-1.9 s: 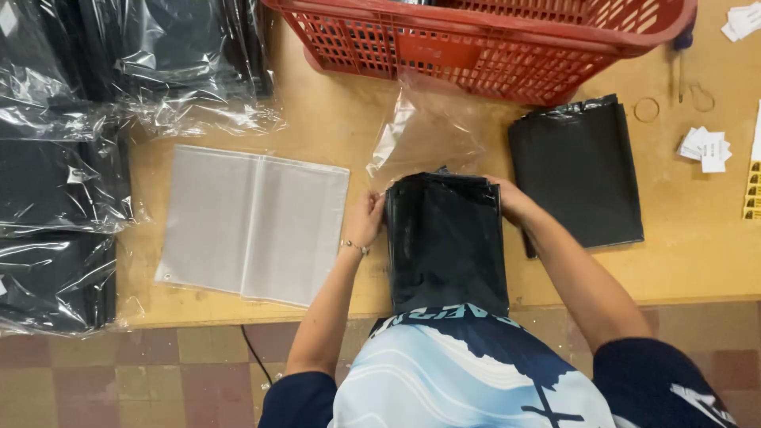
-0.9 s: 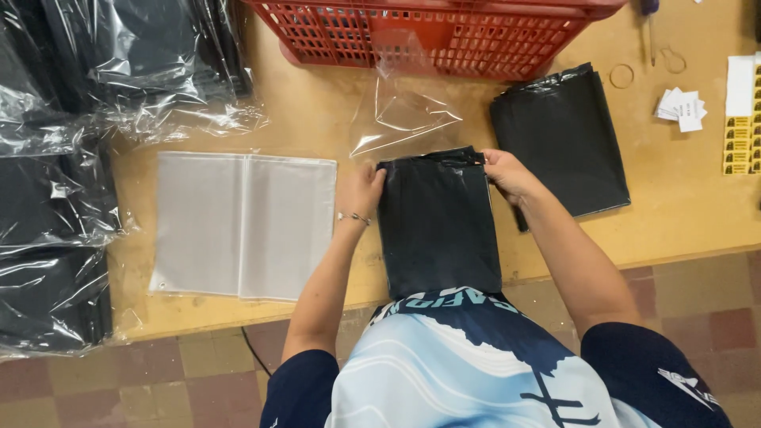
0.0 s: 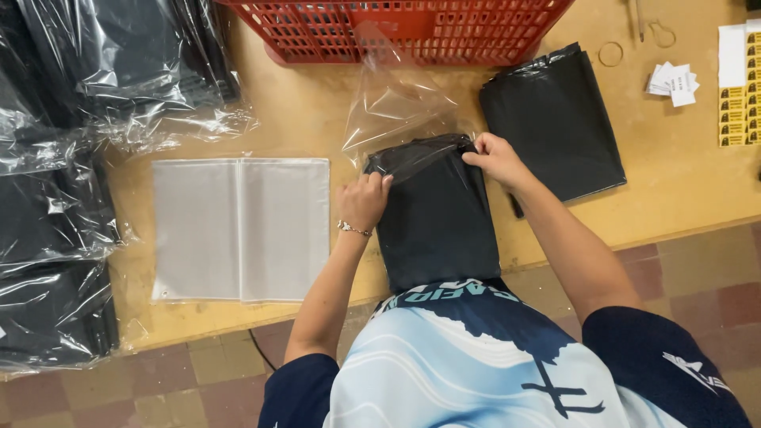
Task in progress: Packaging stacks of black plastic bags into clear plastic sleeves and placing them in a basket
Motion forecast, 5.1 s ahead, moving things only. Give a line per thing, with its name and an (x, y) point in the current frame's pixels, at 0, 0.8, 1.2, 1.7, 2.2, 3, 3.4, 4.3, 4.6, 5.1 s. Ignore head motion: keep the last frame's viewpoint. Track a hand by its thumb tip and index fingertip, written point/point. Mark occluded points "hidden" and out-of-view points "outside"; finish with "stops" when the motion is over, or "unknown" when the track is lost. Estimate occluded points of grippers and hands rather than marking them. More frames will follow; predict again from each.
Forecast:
stack of folded black plastic bags: (436, 214) (434, 213) (437, 218) (435, 218) (401, 218) (416, 170) (430, 168) (427, 167) (426, 164) (429, 176)
clear plastic sleeve: (404, 109) (412, 126) (429, 161) (433, 187) (400, 191) (432, 184) (449, 180) (447, 178) (449, 176) (448, 185)
small white paper label: hidden hidden hidden hidden hidden hidden hidden (697, 76) (711, 104) (533, 260)
left hand: (392, 178)/(376, 188) (364, 199)/(363, 198) (382, 262)/(380, 260) (360, 244)/(360, 253) (223, 179)/(232, 228) (473, 289)/(458, 298) (494, 265)/(486, 250) (495, 253)/(488, 266) (497, 254)/(487, 264) (502, 260)/(493, 274)
right hand: (463, 155)/(479, 152) (489, 162)/(483, 154) (500, 223)/(494, 217) (510, 223)/(502, 217) (587, 46)/(601, 82) (670, 104)/(672, 101) (672, 96)/(683, 97) (668, 92)/(680, 81) (672, 126)/(682, 116) (530, 261)/(545, 268)

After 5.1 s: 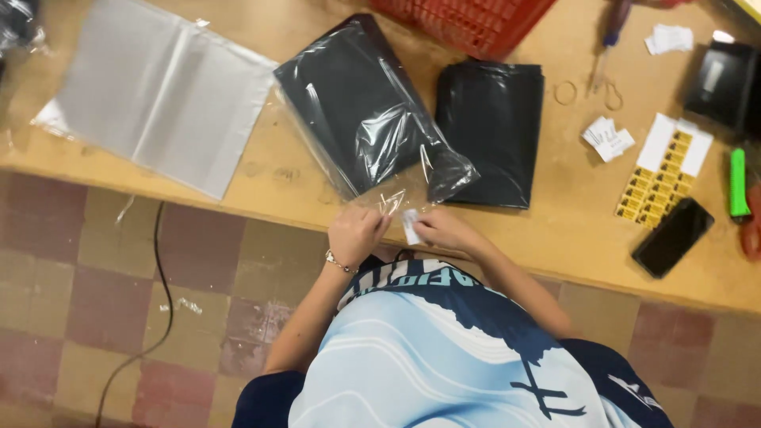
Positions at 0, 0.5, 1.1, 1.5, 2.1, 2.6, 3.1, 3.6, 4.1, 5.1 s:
stack of folded black plastic bags: (354, 107) (352, 105) (351, 111) (345, 125) (324, 143) (162, 129) outside outside outside outside
clear plastic sleeve: (369, 125) (361, 119) (359, 128) (350, 142) (328, 160) (164, 142) outside outside outside outside
small white paper label: (413, 226) (342, 94) (335, 95) (329, 104) (300, 115) (41, 92) outside outside outside outside
left hand: (387, 217)/(374, 226) (384, 230)/(376, 229) (325, 193)/(315, 200) (308, 160)/(315, 177) (294, 187)/(300, 174) (82, 200)/(98, 185) outside outside outside (83, 139)/(55, 117)
right hand: (412, 230)/(423, 242) (397, 151)/(404, 121) (404, 109)/(418, 103) (382, 123)/(388, 136) (398, 205)/(375, 164) (233, 144)/(243, 134) outside outside outside (93, 65)/(103, 27)

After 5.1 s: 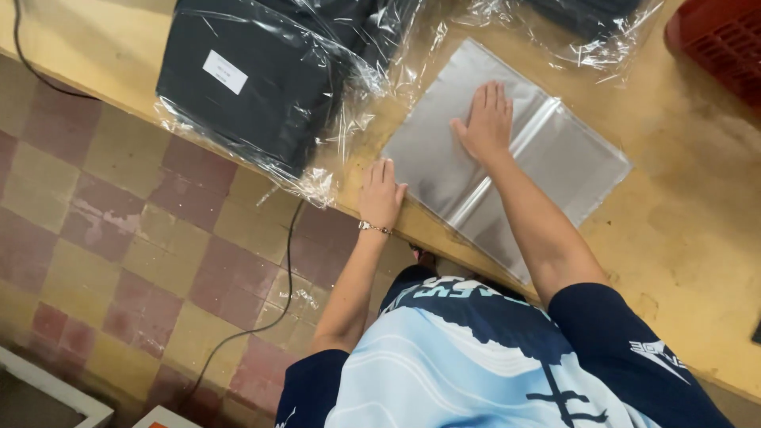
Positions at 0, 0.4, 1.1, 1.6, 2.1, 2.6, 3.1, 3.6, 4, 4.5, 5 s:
left hand: (406, 187)/(390, 161) (397, 171)/(396, 173) (380, 172)/(378, 140) (389, 165)/(388, 169) (388, 163)/(387, 161) (378, 163)/(378, 158) (380, 157)/(376, 154) (372, 161)/(363, 153) (382, 164)/(378, 158) stops
right hand: (453, 122)/(481, 87) (457, 121)/(486, 81) (481, 113)/(479, 111) (484, 110)/(495, 111) (398, 162)/(376, 132) (388, 170)/(387, 157) (376, 167)/(387, 157) (383, 161)/(389, 156) (385, 162)/(389, 156) (385, 162)/(388, 157) (382, 169)/(385, 160)

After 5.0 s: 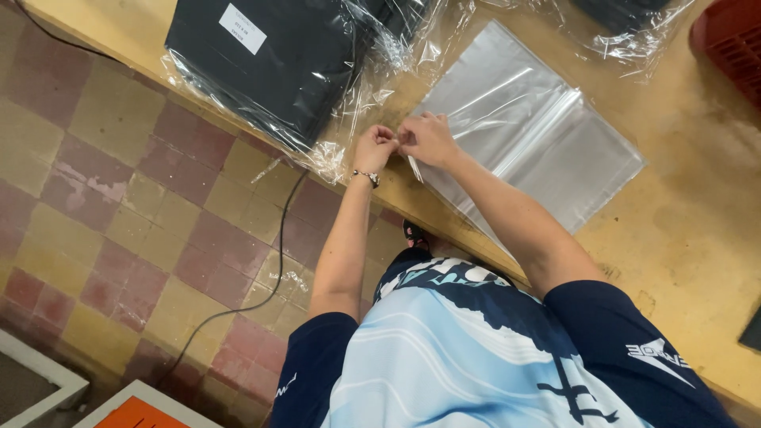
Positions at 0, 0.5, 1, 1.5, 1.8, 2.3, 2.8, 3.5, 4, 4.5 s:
clear plastic sleeve: (523, 140) (523, 140) (523, 139) (523, 141) (523, 138) (502, 151) (489, 146) (472, 137) stops
red plastic basket: (730, 45) (730, 45) (730, 45) (730, 45) (730, 45) (730, 45) (730, 45) (730, 45) outside outside
left hand: (397, 143)/(392, 135) (400, 143)/(395, 134) (404, 145)/(398, 133) (405, 150)/(402, 141) (402, 146)/(397, 134) (473, 131)/(481, 131) (539, 62)/(535, 69) (760, 64)/outside outside outside
right hand: (400, 151)/(403, 141) (405, 141)/(412, 136) (404, 143)/(408, 131) (406, 142)/(407, 131) (397, 132)/(403, 117) (499, 123)/(542, 79) (609, 179)/(619, 161) outside outside outside

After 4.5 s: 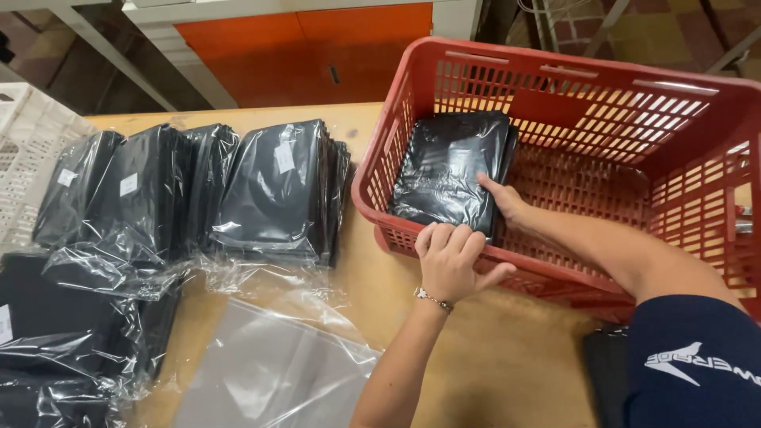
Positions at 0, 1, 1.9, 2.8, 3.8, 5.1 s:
red plastic basket: (559, 178) (554, 274) outside stops
loose pile of black plastic bags: (454, 172) (760, 198) (511, 389) (531, 424) outside outside
folded black plastic bag bundle: hidden hidden hidden hidden outside (702, 414)
left hand: (511, 264)/(475, 250) (474, 264)/(483, 247) (466, 403)/(441, 377) outside outside outside
right hand: (470, 176)/(482, 192) outside (566, 419)/(569, 384) outside outside (743, 397)/outside

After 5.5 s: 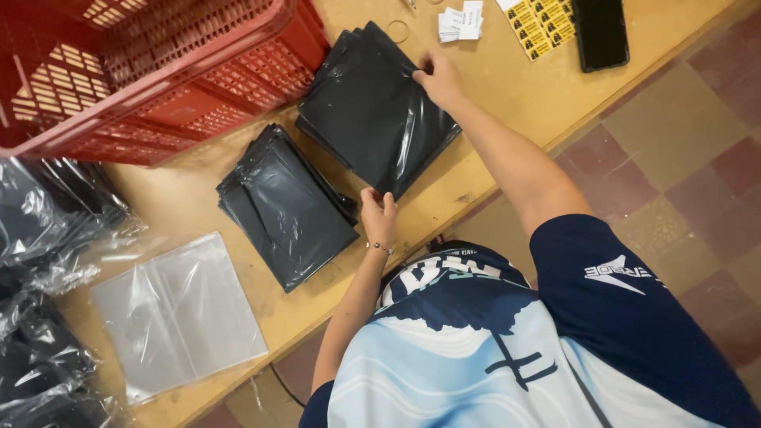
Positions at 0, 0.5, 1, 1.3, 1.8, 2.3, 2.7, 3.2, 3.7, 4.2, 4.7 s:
folded black plastic bag bundle: (288, 206) (273, 209) (305, 194) (363, 125) (334, 148) (306, 220) (354, 135) (273, 167) (273, 167) hidden hidden
folded black plastic bag bundle: hidden hidden hidden (233, 248) (233, 248) (233, 248) (233, 248) (228, 236) (252, 213) (391, 99) (445, 74)
left hand: (387, 194)/(380, 194) (344, 260)/(337, 241) (351, 253)/(353, 244) (347, 221)/(360, 224) (338, 201)/(334, 190) (295, 182)/(314, 163) (309, 216)/(300, 210) (310, 253)/(310, 243) (349, 252)/(318, 236) (388, 190)/(366, 190) (411, 180)/(418, 175)
right hand: (416, 74)/(423, 68) (363, 222)/(362, 217) (328, 188)/(322, 174) (391, 88)/(380, 70) (369, 148)/(369, 126) (375, 166)/(365, 151) (416, 85)/(420, 73) (314, 190)/(324, 213) (338, 171)/(325, 147) (401, 83)/(391, 77) (411, 75)/(414, 60)

